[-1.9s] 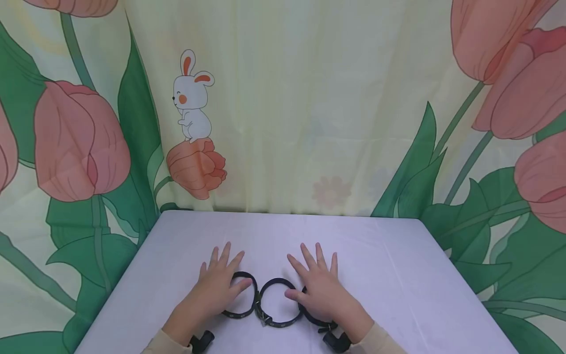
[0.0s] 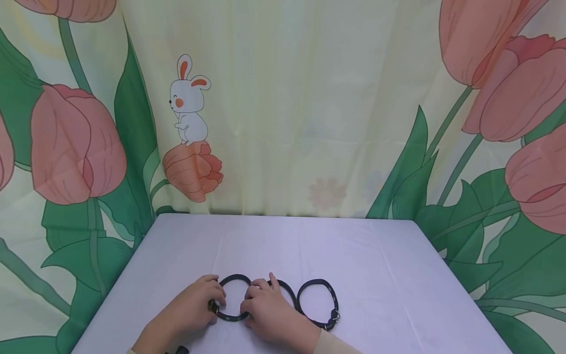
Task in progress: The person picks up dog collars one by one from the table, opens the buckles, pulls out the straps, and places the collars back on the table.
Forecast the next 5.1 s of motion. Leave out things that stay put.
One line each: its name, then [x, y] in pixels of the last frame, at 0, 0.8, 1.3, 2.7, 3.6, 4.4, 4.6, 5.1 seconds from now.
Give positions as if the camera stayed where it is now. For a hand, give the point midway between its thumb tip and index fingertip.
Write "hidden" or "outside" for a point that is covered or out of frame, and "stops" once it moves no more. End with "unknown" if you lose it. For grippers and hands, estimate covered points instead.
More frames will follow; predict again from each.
black dog collar: [233, 298] [235, 288] [239, 276] [250, 273] [253, 272] [253, 269] [254, 268] [257, 268]
left hand: [222, 317] [222, 306] [226, 293] [250, 266] [252, 262] [253, 262] [256, 263] [262, 262]
right hand: [244, 322] [247, 303] [254, 287] [255, 271] [266, 265] stops

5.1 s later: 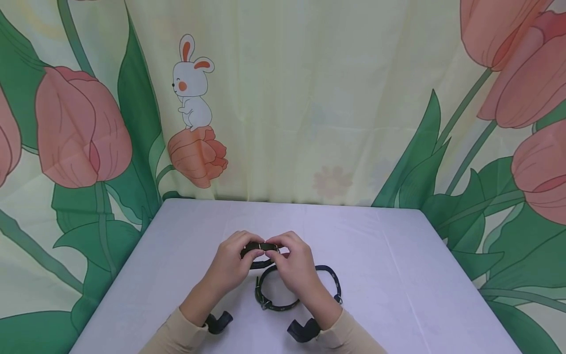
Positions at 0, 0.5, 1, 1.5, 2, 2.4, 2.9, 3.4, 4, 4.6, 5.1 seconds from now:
left hand: [265, 249] [263, 248] [263, 246] [270, 250] [269, 250] [269, 250] [269, 252] [269, 254] [270, 248] [267, 239] [261, 235]
right hand: [268, 249] [272, 245] [276, 240] [275, 245] [276, 243] [280, 240] [278, 241] [277, 242] [275, 240] [279, 241] [286, 241]

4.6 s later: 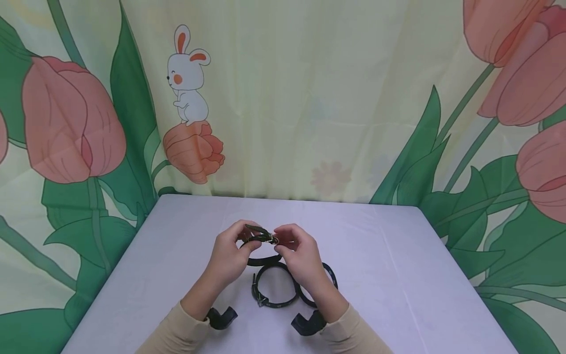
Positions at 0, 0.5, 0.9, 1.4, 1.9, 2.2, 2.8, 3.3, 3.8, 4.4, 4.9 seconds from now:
black dog collar: [262, 248] [263, 247] [265, 249] [270, 255] [269, 256] [268, 262] [271, 262] [275, 253] [277, 247] [280, 232] [282, 223]
left hand: [264, 237] [258, 232] [260, 236] [271, 243] [267, 242] [261, 235] [245, 223] [235, 220] [226, 218] [224, 213] [227, 207]
right hand: [276, 239] [283, 239] [281, 241] [276, 242] [280, 242] [286, 238] [307, 229] [327, 224] [338, 226] [347, 221] [346, 216]

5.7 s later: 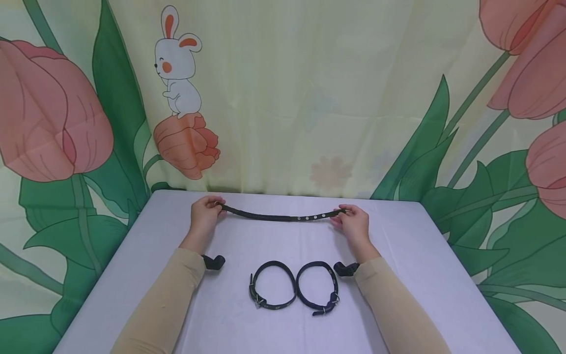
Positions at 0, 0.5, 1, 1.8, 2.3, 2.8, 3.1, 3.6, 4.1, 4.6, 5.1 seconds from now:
left hand: [224, 204] [219, 206] [212, 207] [209, 206] [217, 206] [232, 221] [240, 230] [254, 250] [260, 269] [261, 281] [259, 289]
right hand: [343, 211] [348, 214] [354, 218] [357, 218] [347, 222] [328, 230] [317, 237] [299, 253] [286, 271] [278, 288] [274, 302]

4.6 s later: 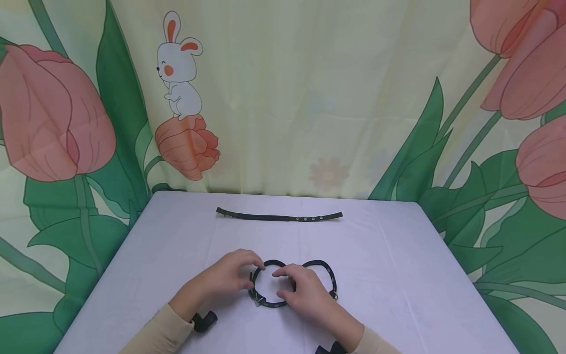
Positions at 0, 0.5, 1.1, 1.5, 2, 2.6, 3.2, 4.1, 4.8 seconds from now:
black dog collar: [272, 283] [272, 283] [272, 283] [272, 277] [271, 269] [268, 264] stops
left hand: [261, 279] [259, 287] [258, 291] [258, 285] [262, 274] [261, 267] [261, 258] [270, 259] [271, 258]
right hand: [278, 285] [273, 299] [274, 307] [278, 291] [284, 275] [286, 265] [284, 261] [275, 259] [273, 258]

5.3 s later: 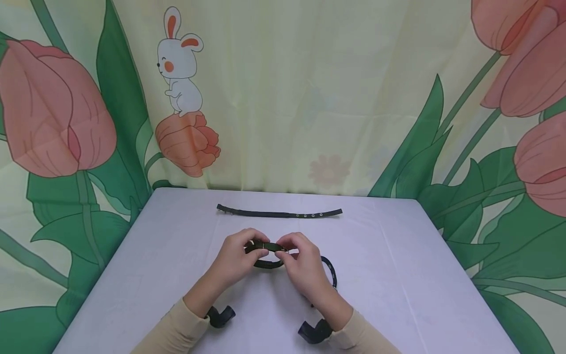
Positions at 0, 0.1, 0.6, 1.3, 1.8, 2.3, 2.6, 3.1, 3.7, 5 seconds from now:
right hand: [278, 250] [279, 250] [282, 248] [286, 243] [280, 248] [285, 246] stops

